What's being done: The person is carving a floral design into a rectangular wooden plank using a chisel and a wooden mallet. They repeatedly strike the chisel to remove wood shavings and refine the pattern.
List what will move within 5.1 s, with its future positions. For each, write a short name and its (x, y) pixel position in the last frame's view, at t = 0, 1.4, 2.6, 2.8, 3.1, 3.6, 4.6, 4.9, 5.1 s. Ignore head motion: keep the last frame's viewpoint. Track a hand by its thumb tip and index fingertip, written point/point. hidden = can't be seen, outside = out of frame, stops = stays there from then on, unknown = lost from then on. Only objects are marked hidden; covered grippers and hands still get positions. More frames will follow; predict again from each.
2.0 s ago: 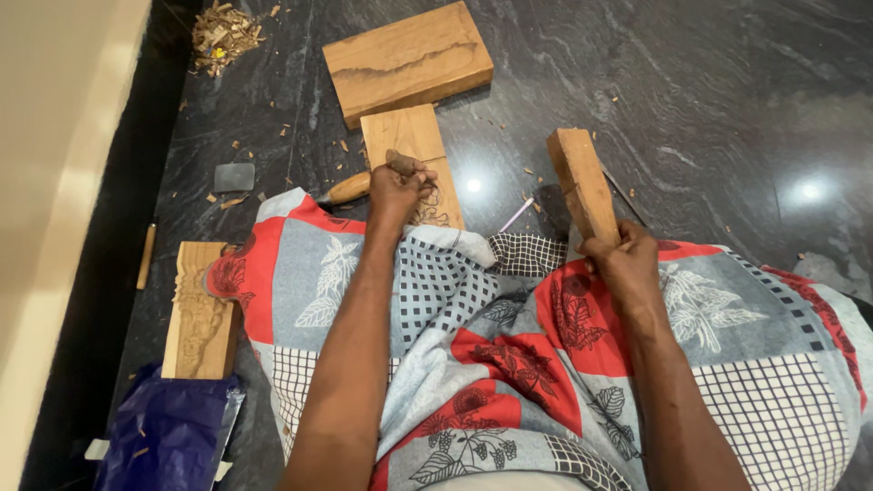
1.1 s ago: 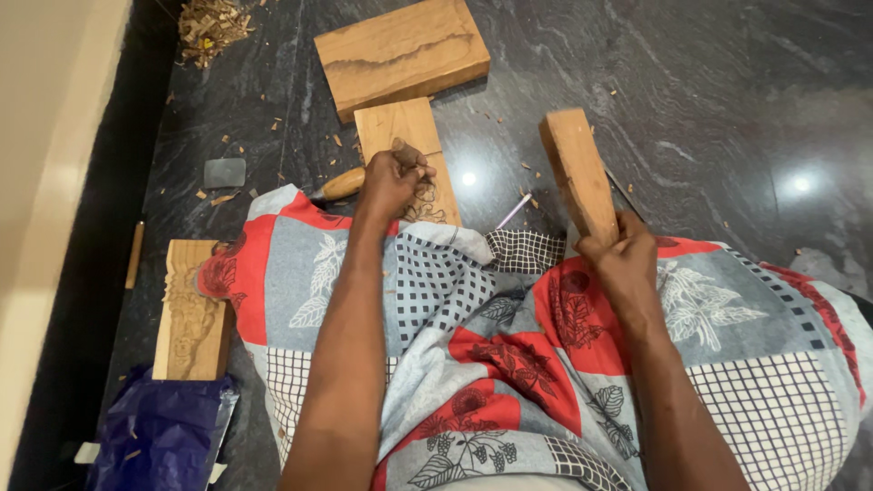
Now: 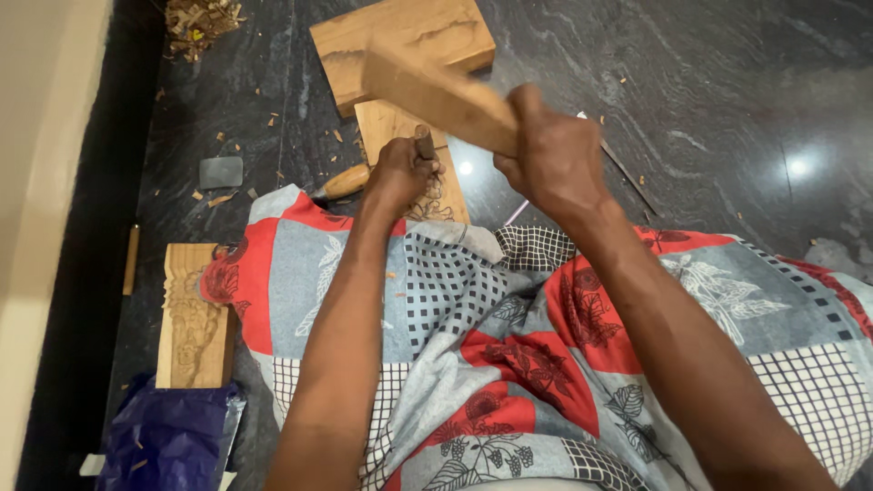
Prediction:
wooden block mallet: (447, 102) (552, 84) (449, 44) (462, 109) (541, 114) (540, 105) (551, 98) stops
small chisel with dark handle: (426, 147) (406, 151) (424, 153) (434, 159) (408, 148) (416, 152) (400, 137) (389, 151) (391, 162)
left hand: (429, 161)/(434, 167) (421, 161)/(429, 160) (430, 167)/(433, 166) (442, 164)/(441, 163) (424, 155)/(428, 154) (430, 164)/(433, 160) (416, 150)/(418, 151) (410, 153)/(401, 150) (411, 161)/(406, 157)
right hand: (498, 151)/(517, 106) (556, 156)/(592, 130) (499, 117)/(515, 77) (519, 154)/(530, 124) (556, 179)/(584, 157) (554, 172)/(584, 151) (557, 170)/(589, 142) stops

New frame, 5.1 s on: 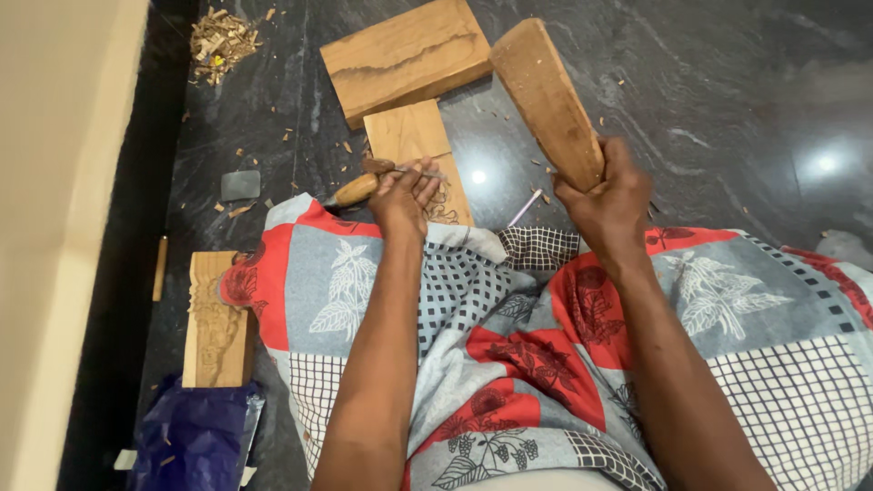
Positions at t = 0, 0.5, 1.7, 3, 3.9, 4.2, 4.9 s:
wooden block mallet: (548, 105) (543, 105) (538, 142) (548, 204) (543, 189) stops
small chisel with dark handle: (397, 168) (399, 165) (383, 165) (372, 161) (412, 156) (411, 168) (411, 178)
left hand: (416, 167)/(411, 163) (424, 172)/(423, 172) (408, 168)/(404, 168) (384, 159)/(379, 153) (435, 165)/(424, 158) (433, 167)/(424, 169) (416, 163)/(413, 167)
right hand: (557, 172)/(588, 146) (557, 171)/(583, 148) (547, 208)/(573, 163) (453, 209)/(459, 201) (541, 220)/(553, 194) (542, 220)/(553, 197) (547, 214)/(566, 186)

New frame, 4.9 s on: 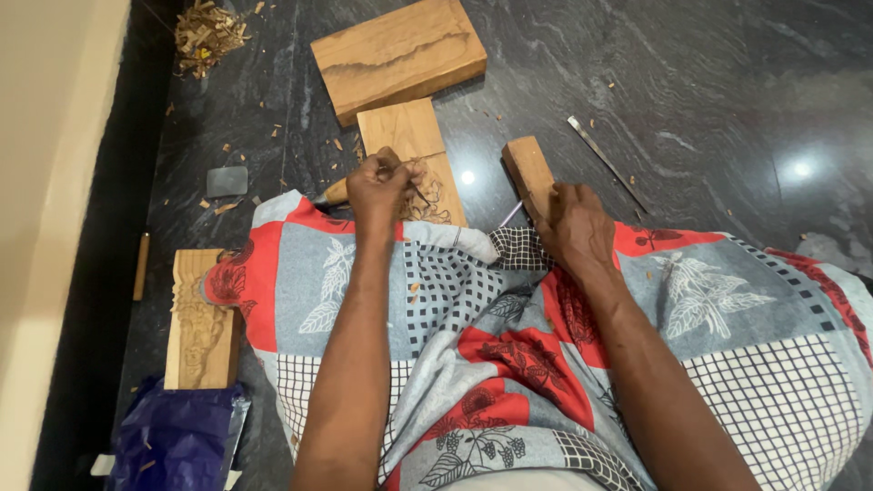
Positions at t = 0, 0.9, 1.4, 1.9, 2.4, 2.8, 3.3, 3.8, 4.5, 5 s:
wooden block mallet: (535, 187) (562, 113) (553, 48) (385, 96) (431, 109) (538, 59) (547, 45) (507, 100) (527, 95) (550, 83)
small chisel with dark handle: (402, 177) (408, 164) (409, 162) (413, 163) (422, 169) (412, 165) (421, 163) (415, 157) (416, 161) (434, 158)
left hand: (407, 162)/(404, 166) (411, 157)/(409, 155) (414, 156)/(412, 153) (419, 160)/(417, 157) (430, 167)/(427, 163) (417, 161)/(415, 156) (426, 163)/(427, 161) (422, 158)/(418, 154) (423, 163)/(420, 156) (433, 170)/(437, 155)
right hand: (538, 215)/(557, 187) (548, 187)/(579, 140) (520, 88)/(571, 18) (456, 116)/(420, 59) (496, 145)/(472, 85) (545, 122)/(583, 36) (526, 90)/(557, 31) (525, 179)/(557, 107) (539, 170)/(580, 98) (541, 147)/(593, 80)

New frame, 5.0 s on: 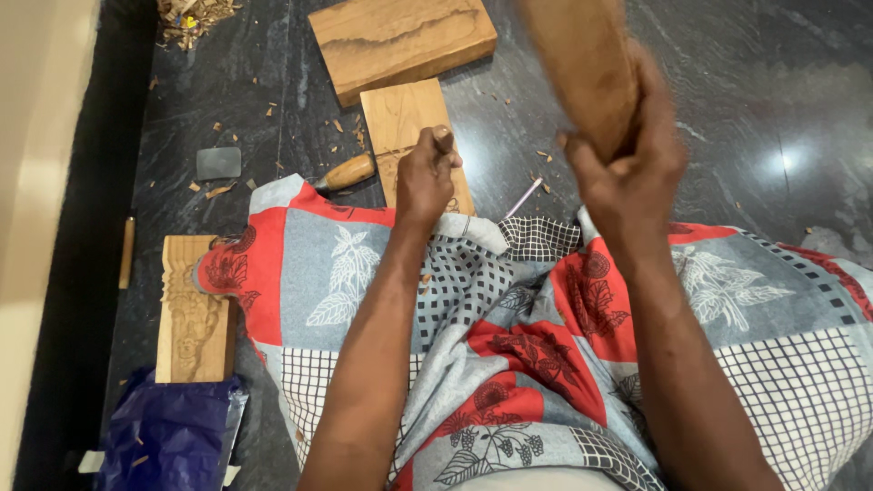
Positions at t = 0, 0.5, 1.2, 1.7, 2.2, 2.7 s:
wooden block mallet: (584, 68) (535, 101) (557, 100) (567, 82) (538, 117) (584, 131)
small chisel with dark handle: (443, 145) (415, 148) (421, 151) (448, 149) (425, 149) (420, 150)
left hand: (442, 157)/(446, 142) (429, 146)/(426, 138) (428, 153)/(428, 146) (446, 159)/(452, 146) (433, 153)/(436, 144) (430, 153)/(431, 147)
right hand: (567, 136)/(632, 66) (545, 177)/(581, 111) (564, 178)/(606, 110) (569, 157)/(623, 81) (557, 187)/(586, 125) (584, 204)/(625, 144)

